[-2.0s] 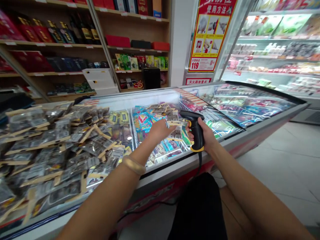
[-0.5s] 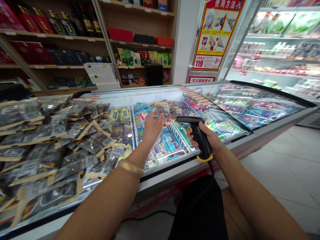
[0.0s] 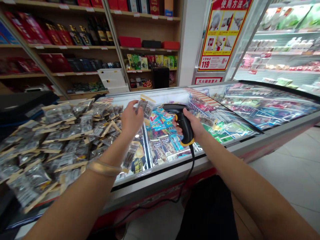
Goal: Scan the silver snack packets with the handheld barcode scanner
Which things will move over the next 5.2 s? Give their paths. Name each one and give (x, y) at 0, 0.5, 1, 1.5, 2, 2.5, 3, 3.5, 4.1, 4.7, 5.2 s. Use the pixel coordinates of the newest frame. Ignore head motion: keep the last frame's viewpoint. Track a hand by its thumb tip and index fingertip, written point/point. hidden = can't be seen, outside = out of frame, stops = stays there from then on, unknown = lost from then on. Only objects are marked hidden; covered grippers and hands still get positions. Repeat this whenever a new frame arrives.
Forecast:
black and yellow barcode scanner: (183, 122) (162, 128) (177, 120) (230, 122) (232, 122) (186, 113) (175, 122) (177, 121) (176, 122) (204, 115) (211, 116)
silver snack packet: (146, 107) (112, 112) hidden hidden hidden hidden hidden hidden hidden hidden hidden
silver snack packet: hidden (207, 121) (207, 121) (207, 121) (206, 118) (155, 112) (149, 118) (149, 117) (112, 116) hidden hidden
left hand: (140, 107)/(139, 102) (122, 125)/(123, 124) (144, 115)/(144, 111) (204, 119)/(199, 113) (206, 122)/(201, 115) (159, 116)/(155, 115) (153, 120)/(150, 120) (150, 117)/(144, 111) (121, 120)/(114, 119) (168, 115)/(165, 110) (186, 118)/(179, 112)
right hand: (182, 107)/(175, 119) (159, 114)/(152, 124) (177, 105)/(171, 116) (234, 108)/(224, 118) (237, 109)/(226, 118) (186, 98)/(179, 110) (172, 106)/(168, 119) (174, 105)/(169, 118) (173, 108)/(168, 120) (202, 102)/(196, 112) (213, 103)/(204, 111)

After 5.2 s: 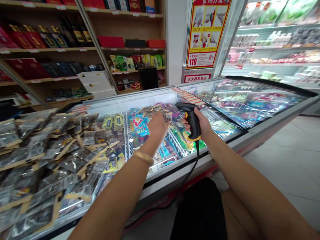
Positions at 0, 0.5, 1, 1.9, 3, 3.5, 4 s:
black and yellow barcode scanner: (193, 120) (192, 119) (192, 120) (188, 128) (143, 120) (130, 136) (163, 115)
silver snack packet: (167, 117) (167, 120) (167, 121) (156, 113) (86, 114) (66, 124) hidden
left hand: (169, 122)/(161, 116) (171, 124)/(163, 120) (171, 127)/(163, 120) (156, 116)/(157, 119) (85, 114)/(90, 108) (81, 136)/(79, 132) (123, 113)/(123, 109)
right hand: (193, 105)/(185, 115) (194, 105)/(186, 116) (193, 106)/(185, 116) (184, 114)/(179, 124) (138, 103)/(132, 118) (123, 120)/(119, 135) (160, 99)/(155, 112)

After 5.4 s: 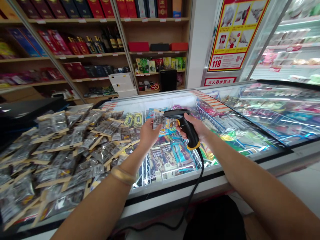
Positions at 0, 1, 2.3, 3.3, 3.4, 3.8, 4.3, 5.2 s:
black and yellow barcode scanner: (187, 127) (185, 125) (154, 134) (200, 123) (199, 124) (199, 124) (196, 126) (138, 136)
silver snack packet: (158, 119) (153, 113) (116, 127) hidden hidden hidden hidden hidden
silver snack packet: hidden hidden hidden (174, 118) (172, 117) (173, 116) (173, 117) (104, 124)
left hand: (161, 125)/(158, 122) (153, 119)/(147, 110) (120, 130)/(121, 122) (174, 125)/(170, 120) (173, 122)/(171, 121) (174, 122)/(172, 124) (174, 122)/(173, 122) (102, 127)/(100, 120)
right hand: (182, 111)/(177, 124) (182, 107)/(175, 120) (150, 116)/(144, 129) (199, 107)/(191, 119) (198, 107)/(190, 119) (199, 107)/(191, 121) (195, 109)/(188, 122) (137, 120)/(128, 131)

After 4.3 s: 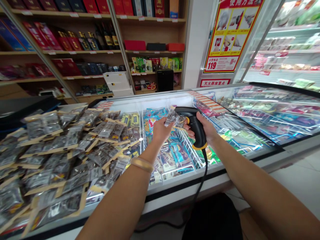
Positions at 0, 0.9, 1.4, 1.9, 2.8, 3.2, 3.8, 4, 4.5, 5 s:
black and yellow barcode scanner: (196, 126) (138, 136) (140, 136) (190, 117) (206, 120) (205, 124) (204, 130) (204, 131) (201, 128) (141, 134)
silver snack packet: (173, 117) (101, 124) (100, 122) hidden hidden hidden hidden hidden hidden hidden
silver snack packet: hidden hidden hidden hidden (175, 115) (166, 116) (169, 121) (169, 122) (164, 117) (94, 118)
left hand: (173, 122)/(172, 122) (99, 127)/(97, 120) (101, 124)/(101, 116) (149, 115)/(149, 108) (170, 122)/(175, 111) (169, 119)/(166, 117) (171, 126)/(168, 124) (171, 127)/(169, 124) (165, 122)/(160, 113) (102, 124)/(99, 113)
right hand: (195, 110)/(188, 122) (136, 120)/(127, 131) (138, 119)/(130, 132) (190, 102)/(182, 113) (207, 108)/(200, 115) (205, 108)/(197, 119) (202, 115)/(194, 128) (202, 115)/(192, 128) (199, 112)/(191, 125) (139, 115)/(130, 129)

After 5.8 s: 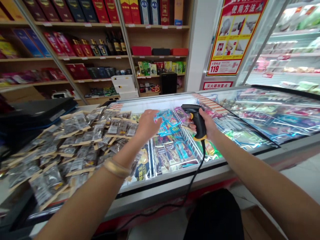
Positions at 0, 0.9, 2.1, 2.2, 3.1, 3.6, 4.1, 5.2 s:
black and yellow barcode scanner: (198, 120) (212, 124) (178, 129) (178, 129) (150, 127) (155, 131) (168, 123) (174, 126)
silver snack packet: hidden (187, 116) (152, 122) (152, 122) (106, 121) (106, 126) hidden hidden
left hand: (160, 118)/(159, 113) (187, 120)/(186, 118) (151, 127)/(152, 128) (151, 127)/(152, 128) (105, 121)/(98, 114) (106, 126)/(101, 120) (135, 120)/(130, 111) (142, 131)/(131, 125)
right hand: (198, 107)/(190, 117) (214, 110)/(205, 120) (175, 114)/(170, 126) (173, 114)/(169, 127) (151, 114)/(145, 124) (156, 119)/(150, 128) (169, 112)/(162, 121) (175, 113)/(168, 122)

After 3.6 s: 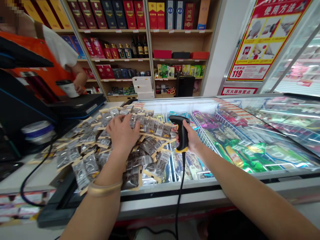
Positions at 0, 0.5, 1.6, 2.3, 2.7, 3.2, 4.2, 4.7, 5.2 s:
black and yellow barcode scanner: (182, 132) (197, 125) (203, 129) (199, 133) (198, 134) (204, 130) (207, 128) (243, 127) (240, 129)
silver snack packet: hidden hidden (165, 128) (166, 126) (168, 117) (172, 123) (173, 122) (210, 120) (215, 125)
left hand: (137, 122)/(132, 115) (169, 118)/(165, 109) (168, 130)/(156, 123) (167, 131)/(159, 124) (168, 122)/(164, 120) (172, 125)/(171, 126) (175, 123)/(173, 123) (211, 121)/(208, 122) (206, 125)/(201, 119)
right hand: (183, 119)/(176, 128) (199, 114)/(190, 122) (205, 115)/(196, 124) (198, 119)/(194, 129) (196, 121)/(191, 130) (202, 117)/(196, 126) (206, 113)/(200, 123) (243, 115)/(236, 123) (240, 117)/(234, 125)

